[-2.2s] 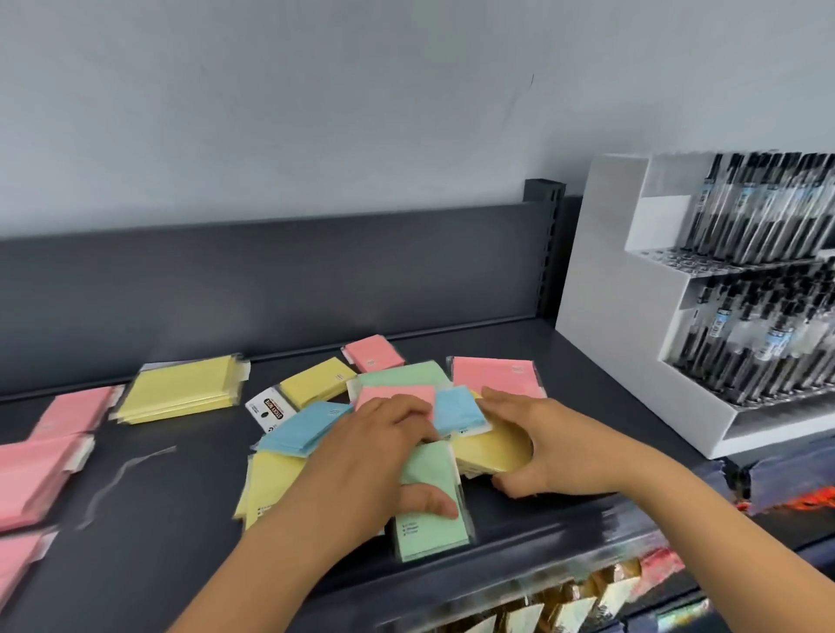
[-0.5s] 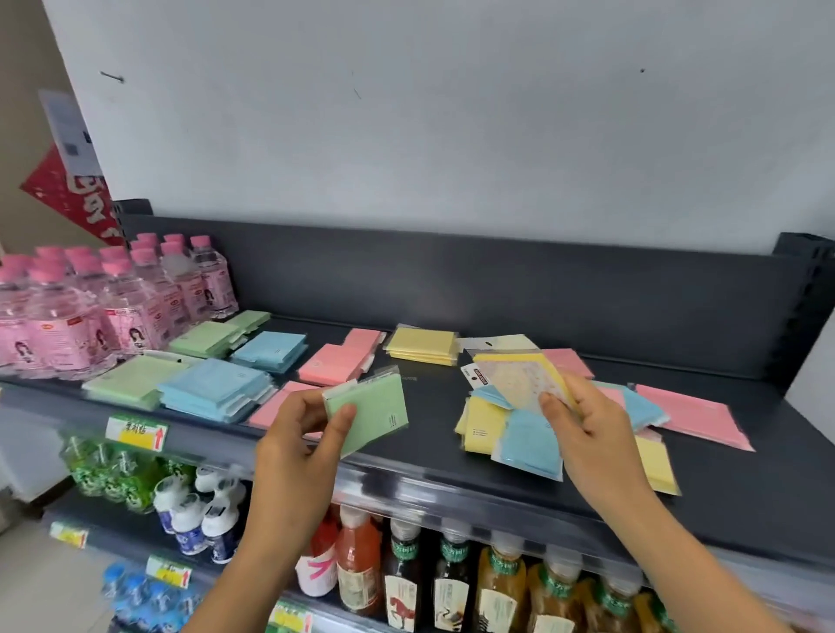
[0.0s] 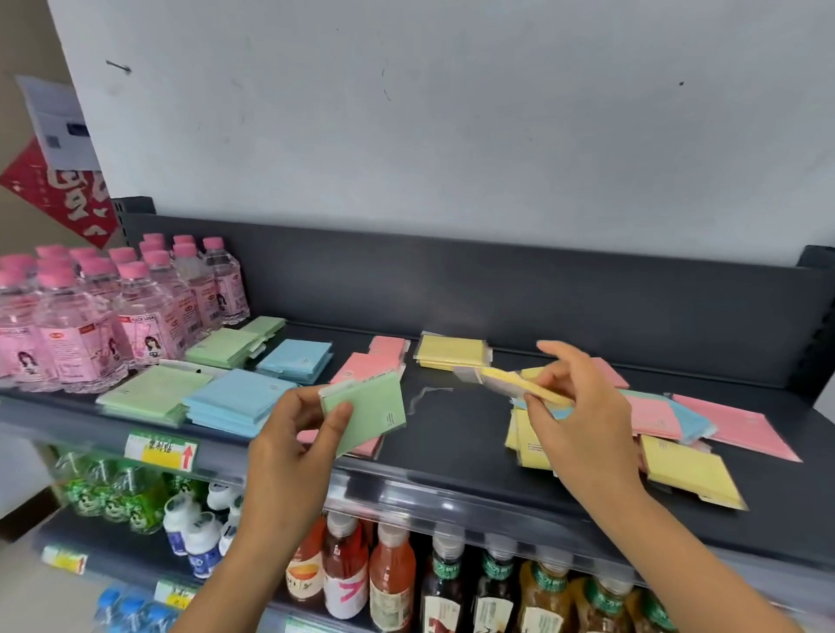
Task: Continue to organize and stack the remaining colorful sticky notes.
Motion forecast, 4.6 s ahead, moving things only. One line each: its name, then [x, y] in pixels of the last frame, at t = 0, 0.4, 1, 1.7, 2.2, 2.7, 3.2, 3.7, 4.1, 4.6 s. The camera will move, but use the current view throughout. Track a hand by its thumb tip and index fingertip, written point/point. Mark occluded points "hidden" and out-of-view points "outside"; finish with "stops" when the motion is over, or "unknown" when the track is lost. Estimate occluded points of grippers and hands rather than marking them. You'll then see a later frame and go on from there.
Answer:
small green sticky note pack: [365, 410] [351, 390] [367, 341] [354, 342] [254, 339] [279, 303] [268, 321] stops
yellow sticky note pack: [515, 384] [474, 348] [448, 340] stops
left hand: [344, 404]/[339, 403] [330, 380]/[324, 379] [349, 324]/[352, 323] [336, 325]/[341, 316] [230, 316]/[238, 311] [228, 326]/[240, 316] [229, 349]/[246, 346] [227, 338]/[243, 339] [226, 338]/[243, 332] [237, 332]/[251, 329]
right hand: [528, 396]/[527, 347] [493, 340]/[478, 323] [462, 324]/[439, 316] [355, 336]/[357, 306] [258, 333]/[252, 324] [283, 299]/[282, 300] [270, 323]/[272, 325] [261, 316]/[282, 329] [275, 314]/[280, 312] [325, 337]/[327, 332]

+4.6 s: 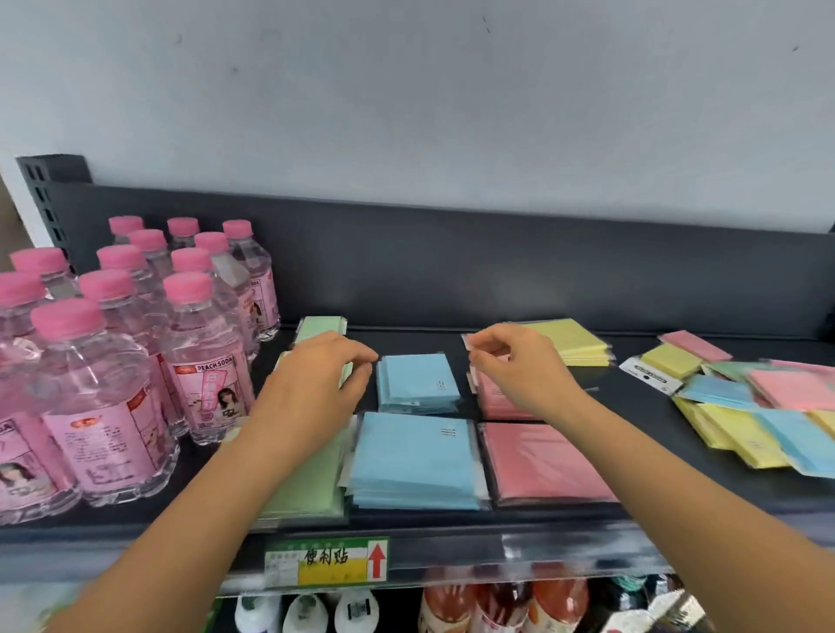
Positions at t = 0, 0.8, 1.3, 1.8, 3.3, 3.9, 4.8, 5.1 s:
small pink sticky note pack: [792, 389] [792, 389] [804, 391] [775, 387] [800, 396] [694, 438] [478, 402] [466, 365]
large pink sticky note pack: [802, 367] [802, 367] [802, 367] [795, 383] outside [742, 379] [635, 402] [560, 388]
left hand: [365, 360]/[377, 352] [831, 446]/[817, 418] outside/[812, 366] [783, 390]/[764, 390] outside/[830, 386] [752, 459]/[729, 430] [494, 428]/[481, 396] [483, 380]/[478, 358]
right hand: [473, 349]/[465, 342] outside outside outside/[818, 360] outside [808, 383]/[780, 373] [674, 378]/[673, 347] [585, 383]/[564, 375]

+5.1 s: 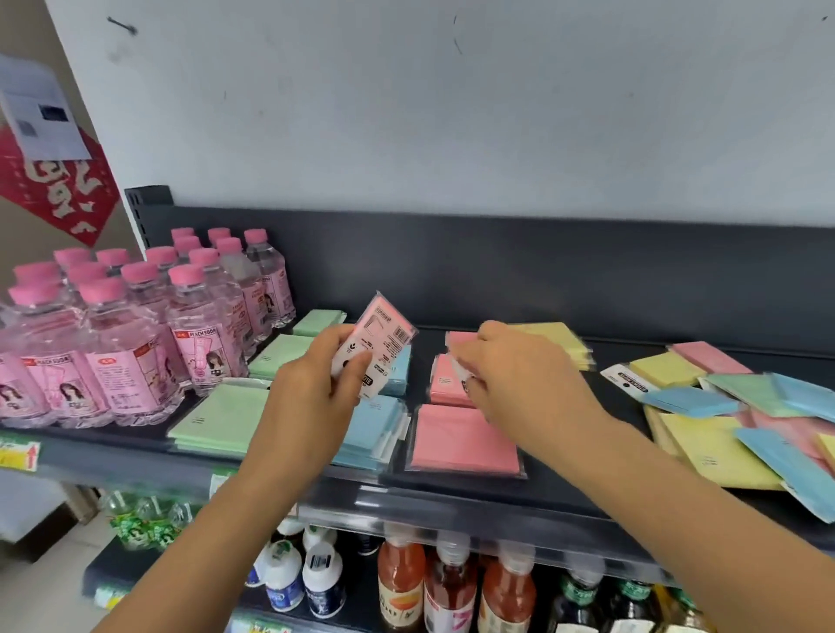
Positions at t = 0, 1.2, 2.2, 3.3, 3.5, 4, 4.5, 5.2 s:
small pink sticky note pack: [374, 343] [356, 324] [456, 334] [464, 336] stops
large pink sticky note pack: [465, 372] [448, 437] [465, 428] stops
left hand: [367, 352]/[368, 334] [328, 324]/[340, 308] [382, 346]/[405, 323] [392, 353]/[393, 348] [392, 355]/[395, 348] [384, 352]/[391, 356] [405, 350]/[411, 358] [829, 494]/[825, 496]
right hand: [473, 365]/[456, 357] [429, 398]/[430, 404] [476, 332]/[469, 319] [487, 330]/[481, 329] [493, 332]/[484, 334] [476, 334]/[471, 322] [536, 388]/[531, 364] outside

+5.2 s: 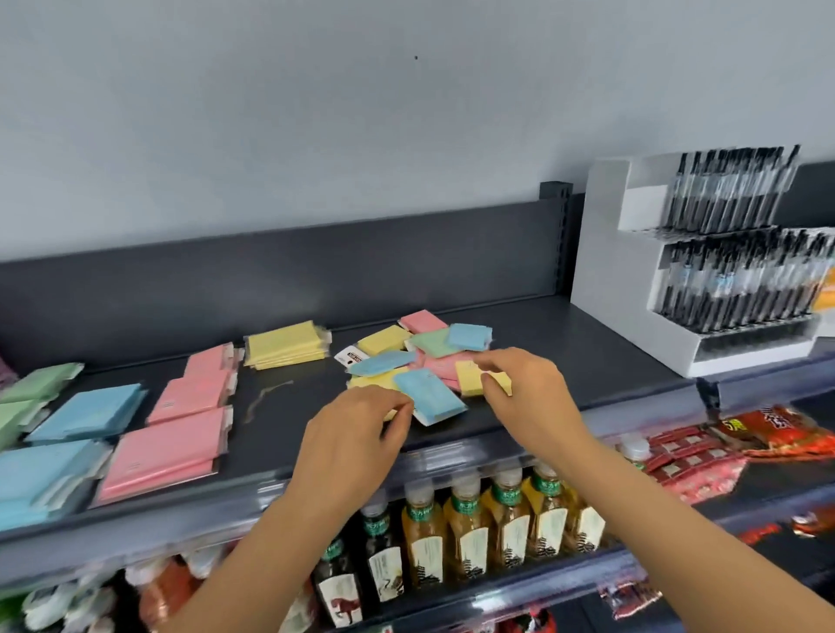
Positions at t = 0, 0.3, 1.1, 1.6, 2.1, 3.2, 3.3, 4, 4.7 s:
large green sticky note pack: [433, 343] [433, 343] [464, 337] [439, 288] [385, 292] outside outside outside outside
small blue sticky note pack: [470, 337] [470, 337] [495, 323] [528, 297] [496, 298] [139, 402] [115, 401] [18, 383] outside
left hand: [407, 405]/[413, 407] [419, 366]/[415, 348] [466, 354]/[443, 333] [425, 282]/[419, 294] [375, 292]/[382, 300] outside outside outside outside
right hand: [484, 374]/[468, 355] [492, 356]/[483, 337] [495, 316]/[506, 332] [535, 288]/[527, 299] [506, 292]/[489, 287] [126, 405]/[112, 390] [103, 403]/[88, 400] [7, 383]/outside outside

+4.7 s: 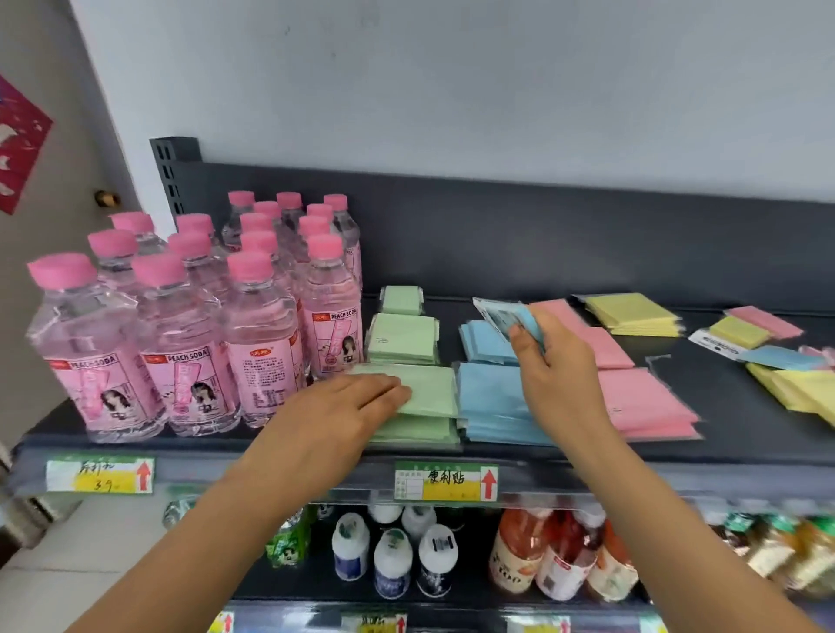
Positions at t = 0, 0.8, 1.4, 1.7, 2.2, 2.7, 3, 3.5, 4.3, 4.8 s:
large green sticky note pack: [411, 390] [427, 397] stops
small blue sticky note pack: [509, 320] [550, 314] [515, 295] [494, 289] [479, 311] stops
left hand: [343, 441]/[394, 395] [435, 399]/[429, 387] [484, 361]/[479, 362] [449, 334]/[437, 331] [439, 338]/[439, 335] [433, 336]/[437, 337] [437, 335]/[447, 327] [586, 361]/[590, 349] outside/[827, 344] [826, 372]/[783, 347]
right hand: [513, 322]/[507, 334] [553, 314]/[536, 303] [524, 291]/[506, 282] [503, 287]/[487, 275] [478, 300]/[491, 321] [510, 304]/[500, 297] [546, 324]/[533, 314] [669, 343]/[648, 328] outside outside

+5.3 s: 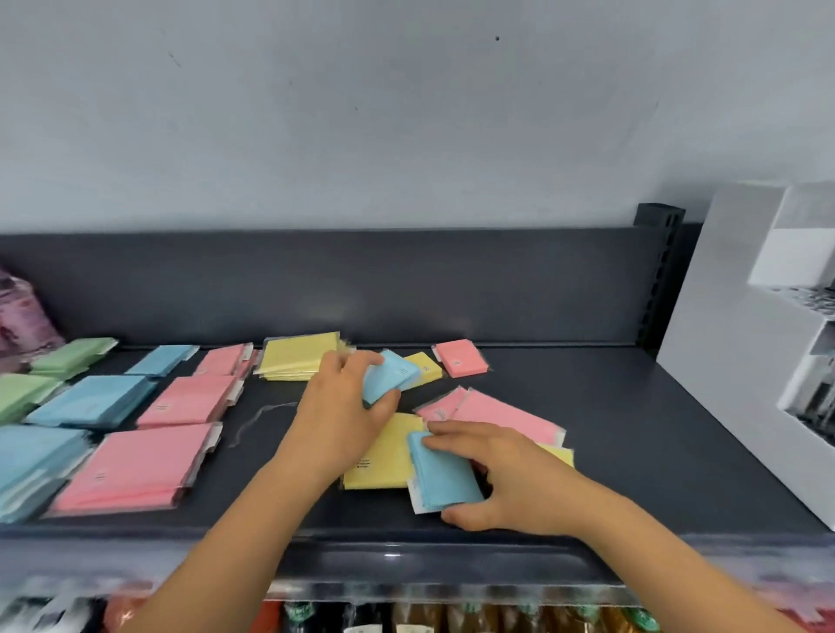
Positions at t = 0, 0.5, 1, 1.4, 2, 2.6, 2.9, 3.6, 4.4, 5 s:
small blue sticky note pack: [389, 375] [368, 421] [370, 426] [308, 413] [81, 373] [101, 329] [135, 352] [108, 353] hidden hidden
small blue sticky note pack: [442, 471] [468, 410] [498, 390] [454, 399] [212, 392] [67, 366] [63, 358] [114, 320] [106, 353] [53, 348]
left hand: [396, 387]/[381, 352] [359, 400]/[354, 403] [365, 428]/[366, 407] [306, 416]/[301, 394] [80, 378]/[73, 357] [83, 322]/[95, 311] [128, 350]/[127, 348] [100, 351]/[75, 367] outside [72, 397]/[101, 371]
right hand: [438, 515]/[414, 428] [474, 418]/[457, 406] [506, 396]/[498, 400] [454, 404]/[436, 392] [235, 398]/[199, 384] [141, 377]/[76, 370] [146, 371]/[70, 365] [164, 326]/[155, 323] [138, 365]/[154, 345] [178, 367]/[184, 330]

